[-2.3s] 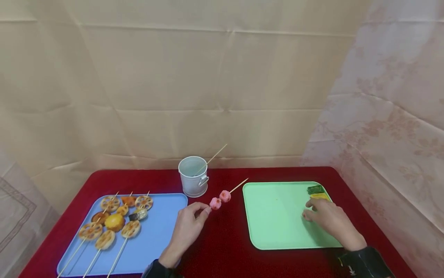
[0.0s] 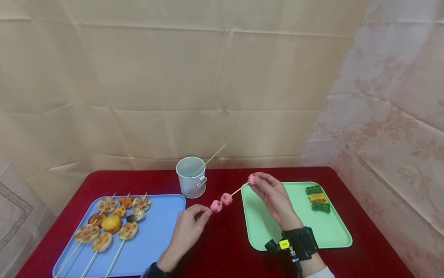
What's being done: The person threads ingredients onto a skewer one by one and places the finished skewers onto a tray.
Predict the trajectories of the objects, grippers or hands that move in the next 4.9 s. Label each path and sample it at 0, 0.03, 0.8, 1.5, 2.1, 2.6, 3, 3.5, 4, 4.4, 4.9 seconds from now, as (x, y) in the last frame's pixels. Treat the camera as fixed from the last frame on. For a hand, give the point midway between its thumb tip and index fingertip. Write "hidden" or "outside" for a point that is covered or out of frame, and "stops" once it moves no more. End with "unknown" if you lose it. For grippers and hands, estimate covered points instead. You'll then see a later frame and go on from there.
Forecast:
wooden skewer with pink balls: (221, 202) (221, 202) (221, 202) (222, 203) (214, 198) (188, 203) (164, 211) (152, 217) stops
pink ball: (253, 180) (253, 180) (243, 186) (237, 192) (229, 188) (199, 187) (171, 194) (157, 202) stops
left hand: (211, 212) (211, 212) (211, 212) (211, 211) (202, 207) (181, 216) (159, 229) (146, 235) (147, 230) (168, 199) unknown
right hand: (255, 177) (255, 177) (244, 184) (237, 189) (265, 178) (276, 184) (277, 185) (277, 187) (276, 187) (273, 185) unknown

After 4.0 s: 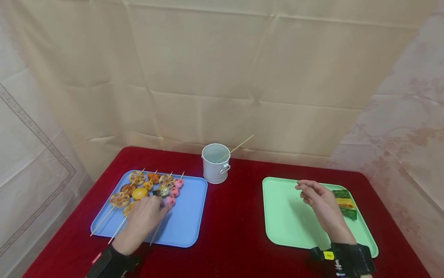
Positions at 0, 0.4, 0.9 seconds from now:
left hand: (171, 207) (192, 181) unknown

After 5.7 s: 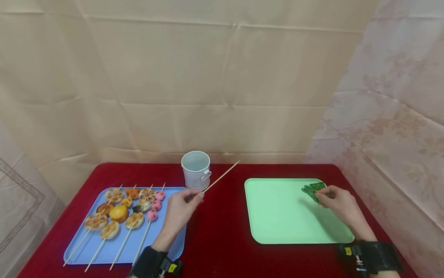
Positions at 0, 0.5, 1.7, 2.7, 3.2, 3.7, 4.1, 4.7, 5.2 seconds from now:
wooden skewer: (212, 185) (213, 186) (222, 198) (222, 199) (223, 200) (224, 200) (223, 201) (221, 197) (219, 196)
green pepper piece: (311, 193) (289, 182) (255, 177) (245, 184) (237, 189) (231, 195) (227, 198) (224, 197) (221, 194)
left hand: (203, 194) (204, 196) (214, 205) (215, 205) (217, 207) (217, 207) (218, 207) (214, 205) (212, 203)
right hand: (317, 195) (294, 184) (261, 179) (251, 186) (243, 191) (236, 197) (233, 200) (263, 180) (308, 181)

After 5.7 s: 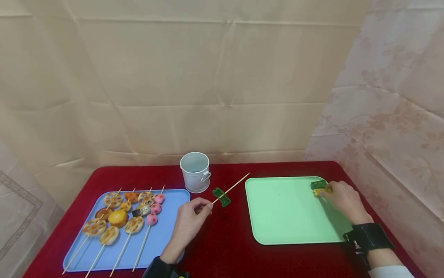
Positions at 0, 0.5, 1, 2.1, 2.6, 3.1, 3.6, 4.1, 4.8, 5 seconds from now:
wooden skewer: (219, 198) (219, 198) (220, 198) (223, 200) (225, 201) (225, 202) (225, 203) stops
green pepper piece: (221, 197) (221, 197) (222, 198) (225, 200) (227, 201) (227, 202) stops
yellow pepper piece: (320, 192) (321, 195) (316, 194) (269, 175) (261, 178) (258, 179) (254, 182) (251, 184) (243, 193) (240, 196)
left hand: (212, 205) (213, 206) (213, 207) (216, 208) (218, 209) (217, 210) (217, 210) (217, 211) (221, 211) (221, 212)
right hand: (324, 193) (322, 198) (320, 198) (270, 178) (263, 180) (259, 182) (255, 185) (256, 184) (249, 191) (246, 194)

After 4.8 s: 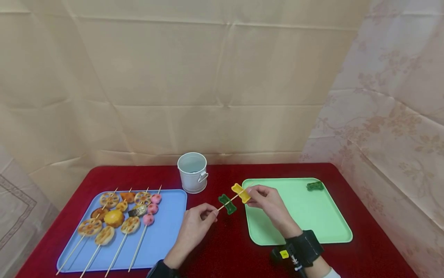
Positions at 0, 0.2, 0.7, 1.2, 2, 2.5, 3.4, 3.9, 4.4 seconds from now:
wooden skewer: (225, 205) (225, 205) (225, 205) (224, 206) (211, 204) (209, 204) (209, 204) (213, 202) (218, 203)
green pepper piece: (228, 204) (227, 204) (226, 205) (225, 206) (211, 205) (209, 205) (209, 205) (213, 203) (218, 203)
yellow pepper piece: (241, 193) (237, 196) (233, 200) (232, 200) (218, 199) (216, 199) (217, 199) (221, 197) (227, 198)
green pepper piece: (315, 186) (315, 186) (315, 186) (315, 186) (315, 186) (314, 186) (314, 186) (305, 190) (286, 184)
left hand: (218, 212) (218, 212) (218, 212) (217, 213) (204, 212) (201, 212) (201, 212) (206, 210) (211, 210)
right hand: (247, 191) (243, 195) (239, 197) (248, 192) (310, 178) (318, 183) (320, 185) (311, 190) (292, 183)

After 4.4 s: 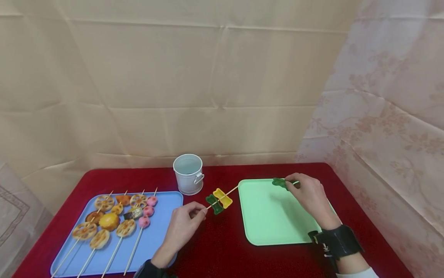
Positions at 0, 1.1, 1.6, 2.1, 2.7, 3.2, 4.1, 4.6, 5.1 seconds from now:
wooden skewer: (214, 203) (217, 207) (218, 207) (217, 207) (217, 206) (218, 206) (189, 201) (167, 210) (158, 212)
green pepper piece: (214, 204) (218, 208) (218, 207) (217, 208) (217, 207) (218, 206) (189, 203) (167, 211) (158, 213)
yellow pepper piece: (223, 198) (226, 202) (225, 202) (225, 202) (226, 201) (225, 201) (195, 194) (171, 201) (162, 202)
green pepper piece: (280, 183) (250, 183) (247, 185) (240, 189) (236, 192) (234, 193) (202, 185) (174, 190) (165, 191)
left hand: (207, 211) (211, 215) (211, 215) (210, 215) (211, 214) (210, 213) (183, 212) (164, 222) (155, 225)
right hand: (287, 182) (257, 183) (253, 186) (247, 190) (242, 193) (241, 193) (255, 185) stops

